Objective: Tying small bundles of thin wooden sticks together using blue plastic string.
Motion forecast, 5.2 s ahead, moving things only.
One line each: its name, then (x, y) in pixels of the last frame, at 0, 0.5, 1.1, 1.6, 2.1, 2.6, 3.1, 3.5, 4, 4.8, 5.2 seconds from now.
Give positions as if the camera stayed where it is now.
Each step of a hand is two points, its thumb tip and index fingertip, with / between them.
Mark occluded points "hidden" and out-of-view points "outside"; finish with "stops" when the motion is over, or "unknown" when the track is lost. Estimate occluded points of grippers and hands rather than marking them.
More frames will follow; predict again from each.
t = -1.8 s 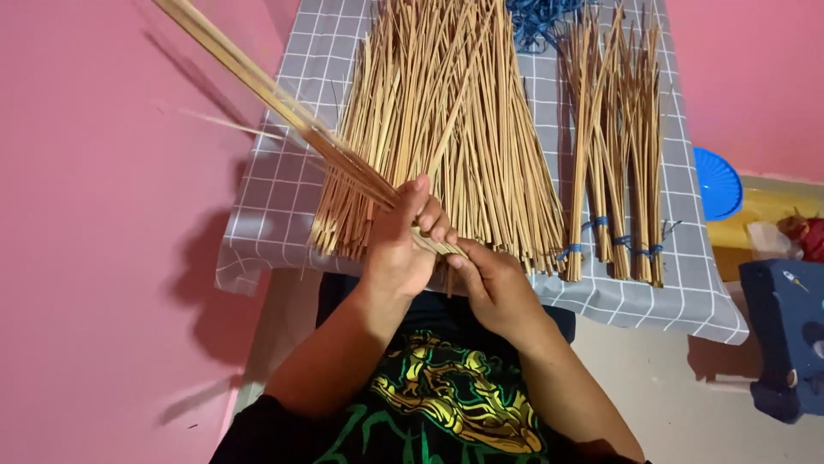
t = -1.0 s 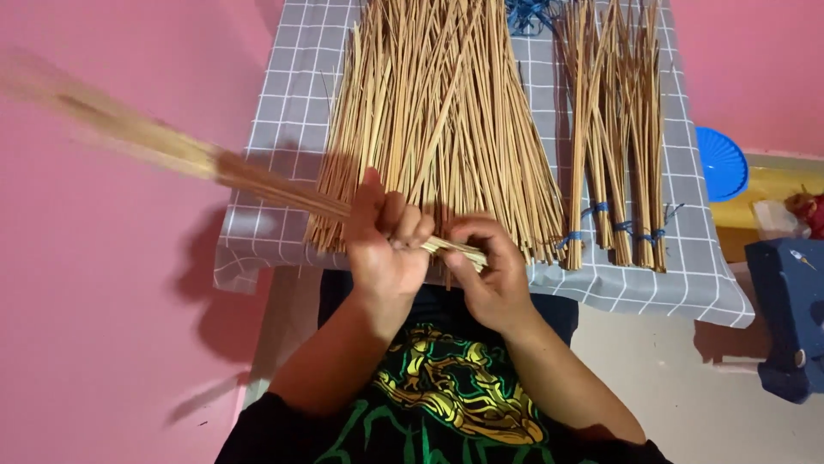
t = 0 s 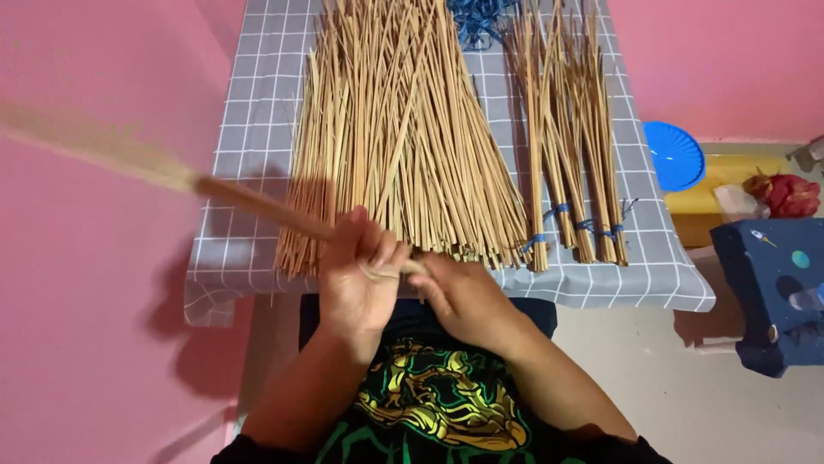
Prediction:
small bundle of thin wooden sticks: (225, 193) (224, 232) (198, 210) (199, 243) (231, 267) (264, 185) (282, 265) (283, 233) (273, 225) (268, 219) (300, 250)
piece of blue plastic string: hidden hidden hidden hidden hidden hidden hidden hidden (467, 32) (401, 57) (414, 220)
left hand: (354, 213)/(353, 247) (360, 221)/(358, 260) (358, 221)/(362, 272) (328, 221)/(339, 261) (338, 235)/(351, 281) (337, 288)/(334, 258) (438, 272)/(426, 254) (393, 199)/(388, 209) (358, 196)/(363, 207) (402, 174)/(408, 155) (415, 182)/(429, 191)
right hand: (413, 282)/(413, 276) (415, 288)/(412, 284) (400, 295)/(392, 297) (406, 275)/(394, 277) (422, 276)/(406, 281) (427, 305)/(424, 324) (451, 267)/(454, 259) (478, 57)/(464, 61) (466, 15)/(479, 36) outside (443, 206)/(428, 194)

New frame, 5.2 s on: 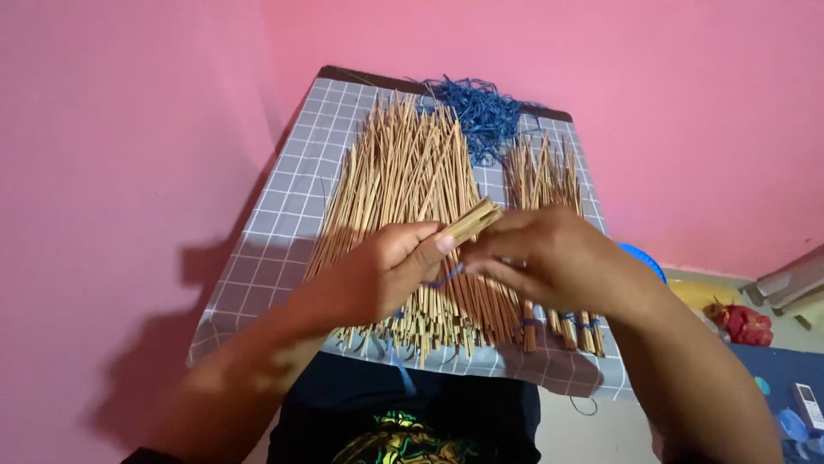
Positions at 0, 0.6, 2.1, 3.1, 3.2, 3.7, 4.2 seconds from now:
small bundle of thin wooden sticks: (348, 290) (348, 304) (317, 345) (259, 342) (255, 331) (266, 301) (303, 253)
piece of blue plastic string: (444, 277) (466, 261) (467, 311) (409, 301) (401, 289) (402, 267) (446, 246)
left hand: (449, 248)/(453, 259) (454, 272)/(451, 300) (452, 319)/(456, 311) (387, 308)/(393, 307) (374, 300)/(379, 304) (374, 275)/(377, 286) (426, 253)/(425, 258)
right hand: (468, 269)/(457, 259) (480, 250)/(480, 250) (472, 316)/(467, 299) (458, 397)/(449, 385) (454, 420)/(424, 393) (528, 351)/(488, 345) (478, 237)/(459, 209)

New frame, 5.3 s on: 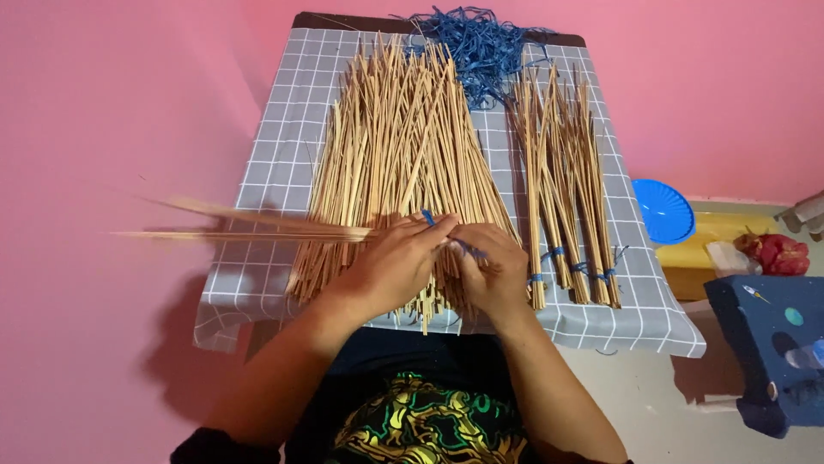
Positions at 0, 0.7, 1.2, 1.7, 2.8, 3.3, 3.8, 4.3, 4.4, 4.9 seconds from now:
small bundle of thin wooden sticks: (315, 232) (321, 216) (327, 244) (316, 227) (272, 228) (265, 197) (265, 217) (247, 233) (269, 189) (428, 165)
piece of blue plastic string: (448, 235) (455, 213) (451, 214) (468, 223) (502, 286) (457, 276) (452, 272) (435, 259) (437, 261) (475, 274)
left hand: (427, 247)/(455, 220) (440, 215)/(456, 204) (445, 218)/(453, 208) (454, 223)/(467, 218) (450, 254)/(461, 250) (429, 254)/(435, 254) (422, 257)/(431, 255) (414, 247)/(417, 244) (428, 251)/(429, 249) (462, 246)/(448, 267)
right hand: (449, 243)/(448, 237) (461, 205)/(460, 197) (447, 211)/(446, 190) (449, 233)/(454, 200) (471, 270)/(478, 265) (473, 286)/(475, 271) (465, 252)/(469, 248) (435, 276)/(430, 277) (440, 274)/(437, 277) (464, 274)/(468, 268)

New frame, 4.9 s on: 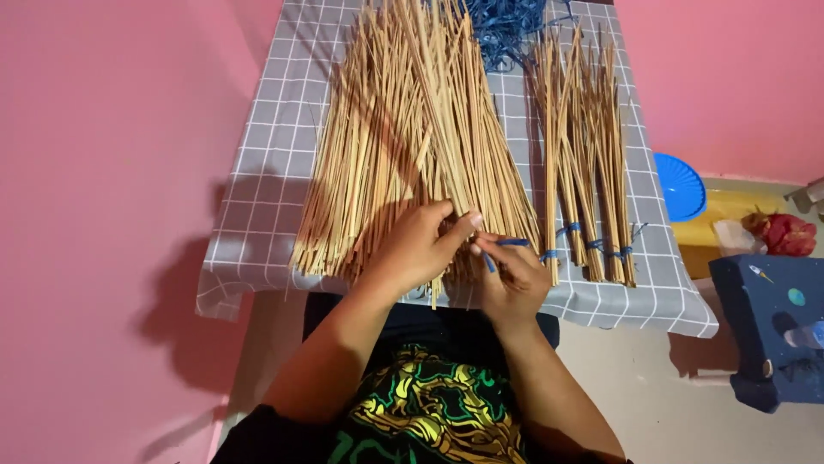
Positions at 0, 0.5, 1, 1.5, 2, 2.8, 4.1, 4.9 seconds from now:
small bundle of thin wooden sticks: (440, 129) (444, 150) (407, 159) (402, 172) (403, 177) (401, 178) (407, 181) (413, 179)
piece of blue plastic string: (487, 247) (486, 251) (471, 248) (458, 254) (462, 251) (451, 261) (458, 276) (463, 256)
left hand: (475, 218)/(458, 239) (471, 260)/(476, 240) (452, 255)/(458, 247) (450, 251)/(449, 241) (454, 247)/(458, 239) (446, 263)/(425, 248) (445, 279)/(451, 273) (441, 266)/(436, 262)
right hand: (474, 247)/(479, 242) (472, 250)/(474, 245) (460, 256)/(455, 248) (462, 254)/(495, 218) (462, 248)/(468, 228) (458, 258)/(451, 259) (462, 271)/(454, 274) (496, 259)/(492, 253)

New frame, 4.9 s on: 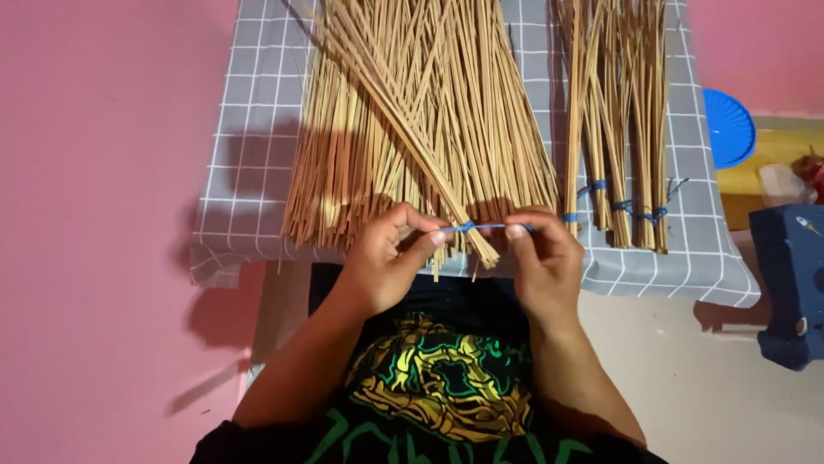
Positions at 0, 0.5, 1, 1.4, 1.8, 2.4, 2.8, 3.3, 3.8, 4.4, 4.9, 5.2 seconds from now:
small bundle of thin wooden sticks: (406, 135) (393, 153) (535, 133) outside outside (630, 101) (620, 116) stops
piece of blue plastic string: (467, 227) (486, 266) (474, 317) (737, 227) (701, 213) (648, 214) (639, 218) stops
small bunch of loose wooden sticks: hidden hidden hidden hidden hidden hidden (259, 87) (557, 135) (541, 151) (695, 176) (519, 105) (707, 171)
left hand: (444, 236)/(440, 230) (435, 228)/(447, 219) (485, 266)/(498, 242) (310, 218)/(310, 203) (253, 190)/(249, 180) (290, 167)/(295, 186) (248, 167)/(247, 158) (407, 247)/(420, 231) (448, 269)/(463, 250) (365, 180)/(342, 216) (439, 263)/(434, 267) (296, 194)/(293, 196)
right hand: (509, 225)/(505, 218) (502, 296)/(490, 265) (476, 300)/(463, 276) (756, 221)/(762, 209) (685, 214)/(687, 215) (634, 214)/(656, 198) (661, 228)/(681, 212) (465, 271)/(458, 215) (469, 240)/(455, 232) (641, 217)/(617, 213) (474, 243)/(459, 231) (666, 173)/(641, 168)

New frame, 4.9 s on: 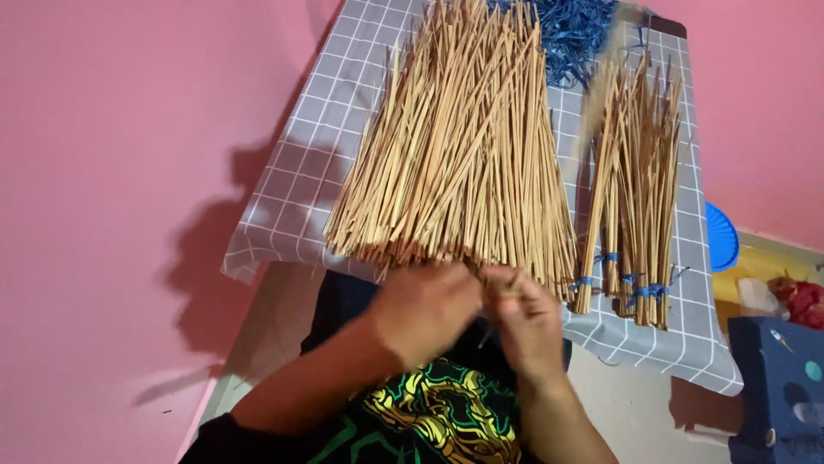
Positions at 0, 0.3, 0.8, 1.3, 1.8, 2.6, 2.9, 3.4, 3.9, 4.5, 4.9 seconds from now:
small bunch of loose wooden sticks: (566, 174) (713, 257) (696, 230) (673, 285) (725, 164) (719, 261) (728, 175) (736, 173) (738, 251) (675, 119) (603, 115)
left hand: (473, 293)/(468, 296) (354, 208)/(349, 209) (326, 197)/(315, 201) (477, 293)/(481, 281) (434, 236)/(420, 239) (463, 275)/(471, 275) (425, 208)/(403, 218) (403, 190)/(389, 205) (440, 224)/(441, 219) (411, 181)/(400, 193) (490, 253)/(487, 246)
right hand: (506, 281)/(492, 270) (679, 253)/(658, 246) (573, 244)/(546, 266) (539, 264)/(505, 260) (570, 235)/(541, 240) (623, 234)/(579, 238) (585, 220)/(561, 234) (577, 229)/(551, 241) (674, 220)/(621, 216) (581, 214)/(574, 200) (524, 224)/(503, 227)

